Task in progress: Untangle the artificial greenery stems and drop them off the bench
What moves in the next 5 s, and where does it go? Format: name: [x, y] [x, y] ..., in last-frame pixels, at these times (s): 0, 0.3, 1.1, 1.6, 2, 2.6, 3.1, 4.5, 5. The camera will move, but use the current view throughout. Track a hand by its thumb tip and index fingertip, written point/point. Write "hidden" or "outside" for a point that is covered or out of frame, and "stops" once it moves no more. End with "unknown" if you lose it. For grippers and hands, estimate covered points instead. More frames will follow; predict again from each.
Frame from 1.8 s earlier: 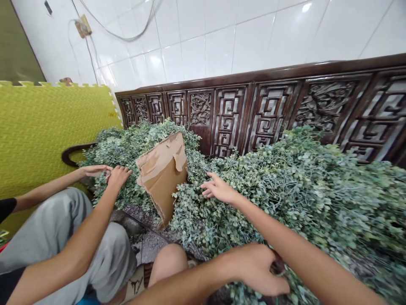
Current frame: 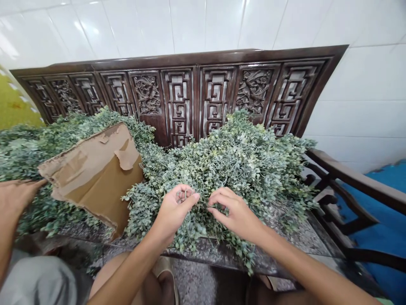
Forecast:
artificial greenery stem: [195, 219] [193, 216] [202, 219] [200, 221] [200, 219] [204, 223] [196, 226] [192, 224] [201, 226]
left hand: [200, 194]/[195, 195] [194, 189]/[196, 191] [209, 210]/[212, 209] [206, 212]/[211, 214] [203, 211]/[208, 213] [205, 217]/[207, 218] [200, 217]/[203, 217] [182, 175]/[192, 177] [197, 192]/[196, 188]
right hand: [211, 208]/[209, 209] [215, 204]/[214, 201] [212, 209]/[213, 205] [210, 210]/[210, 209] [215, 211]/[208, 209] [215, 212]/[214, 219] [221, 209]/[222, 214] [194, 222]/[195, 214] [205, 211]/[205, 213]

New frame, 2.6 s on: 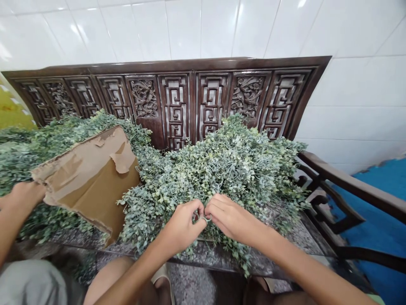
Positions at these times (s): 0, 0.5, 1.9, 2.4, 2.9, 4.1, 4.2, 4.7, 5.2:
artificial greenery stem: [200, 225] [192, 228] [188, 226] [197, 227] [191, 221] [191, 220] [192, 221] [191, 229] [191, 230]
left hand: [201, 219]/[203, 220] [196, 219]/[200, 219] [178, 178]/[188, 180] [193, 194]/[192, 190] [192, 210]/[196, 208] [200, 203]/[195, 215] [201, 203]/[197, 214] [201, 205]/[200, 217] [201, 222]/[203, 224]
right hand: [211, 214]/[210, 221] [217, 211]/[218, 216] [190, 224]/[191, 216] [201, 212]/[201, 215] [206, 212]/[204, 208] [207, 212]/[208, 211] [207, 212]/[210, 210] [208, 219]/[206, 215] [208, 220]/[203, 221]

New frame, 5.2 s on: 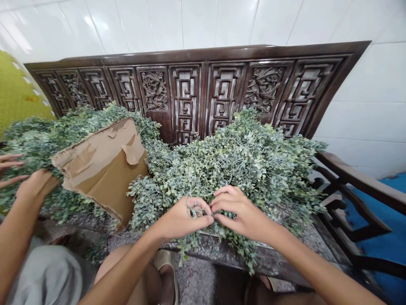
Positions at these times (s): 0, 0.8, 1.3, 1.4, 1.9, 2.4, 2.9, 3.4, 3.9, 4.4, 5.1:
artificial greenery stem: [199, 225] [195, 216] [196, 218] [198, 219] [193, 208] [194, 228] [203, 243] [188, 210] [201, 211] [201, 218] [203, 224]
left hand: [210, 218]/[212, 220] [206, 210]/[208, 214] [205, 214]/[204, 214] [205, 214]/[205, 213] [201, 197]/[202, 196] [200, 239]/[203, 220] [200, 254]/[200, 253] [199, 205]/[199, 198] [209, 209]/[211, 202] [213, 220]/[217, 218] [208, 225]/[214, 224]
right hand: [216, 216]/[211, 216] [210, 217]/[204, 208] [211, 214]/[198, 208] [211, 213]/[199, 208] [213, 202]/[202, 194] [214, 189]/[207, 186] [159, 164]/[158, 159] [211, 200]/[208, 200] [218, 208]/[214, 210] [218, 215]/[215, 224] [218, 215]/[217, 225]

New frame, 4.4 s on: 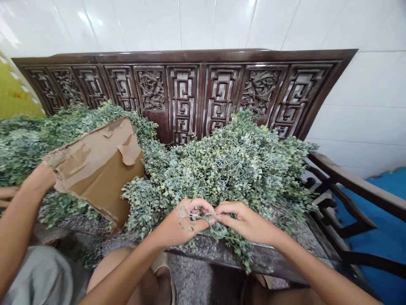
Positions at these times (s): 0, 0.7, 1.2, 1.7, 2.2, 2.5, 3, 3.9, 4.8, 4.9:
artificial greenery stem: [200, 219] [202, 224] [200, 227] [195, 213] [198, 215] [209, 234] [173, 202] [225, 271] [191, 200] [197, 206]
left hand: [212, 220]/[215, 218] [207, 225]/[213, 225] [209, 231]/[214, 228] [206, 213]/[205, 211] [205, 216]/[200, 214] [207, 226]/[207, 223] [179, 191]/[179, 191] [214, 271]/[213, 262] [204, 199]/[203, 200] [207, 204]/[202, 203]
right hand: [216, 215]/[213, 225] [217, 215]/[216, 225] [217, 218]/[222, 231] [219, 210]/[212, 199] [210, 213]/[208, 218] [212, 216]/[212, 221] [220, 206]/[215, 206] [161, 167]/[158, 169] [203, 198]/[201, 194] [206, 206]/[205, 204]

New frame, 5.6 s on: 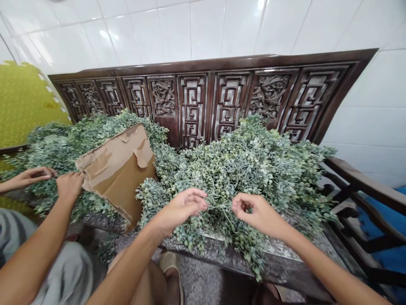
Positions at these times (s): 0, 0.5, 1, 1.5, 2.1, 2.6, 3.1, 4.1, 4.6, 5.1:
artificial greenery stem: [225, 215] [223, 270] hidden hidden hidden hidden hidden hidden hidden hidden
leafy artificial greenery stem: hidden hidden [243, 233] [243, 233] [258, 220] [269, 211] [248, 212] [236, 239] [243, 244] [219, 215]
left hand: [206, 206]/[206, 197] [193, 195]/[194, 192] [193, 199]/[193, 196] [198, 203]/[198, 202] [207, 201]/[209, 205] [250, 225]/[243, 195] [233, 213]/[234, 211] [232, 223]/[231, 217] [236, 205]/[238, 217] [212, 174]/[198, 187]
right hand: [235, 209]/[236, 213] [238, 258]/[234, 267] unknown

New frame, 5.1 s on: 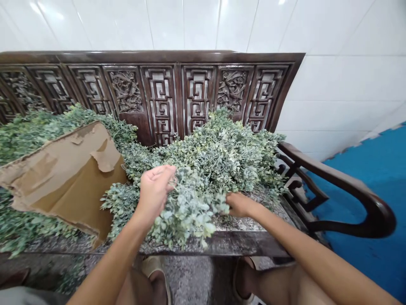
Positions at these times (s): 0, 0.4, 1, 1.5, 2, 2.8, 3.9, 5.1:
leafy artificial greenery stem: [187, 208] [197, 200] [198, 237] [193, 222] [193, 217] [211, 223] [190, 246] [205, 232]
left hand: [179, 168]/[167, 184] [189, 176]/[181, 180] [200, 195]/[189, 215] [202, 195]/[197, 205] [196, 193]/[196, 198] [213, 216]/[217, 215] [194, 185]/[193, 187] [191, 204]/[191, 216]
right hand: [221, 212]/[222, 208] [222, 172]/[218, 175] [209, 204]/[197, 191] [204, 192]/[203, 199] [205, 194]/[204, 197] [209, 168]/[212, 173] [193, 228]/[186, 213] [206, 208]/[210, 207]

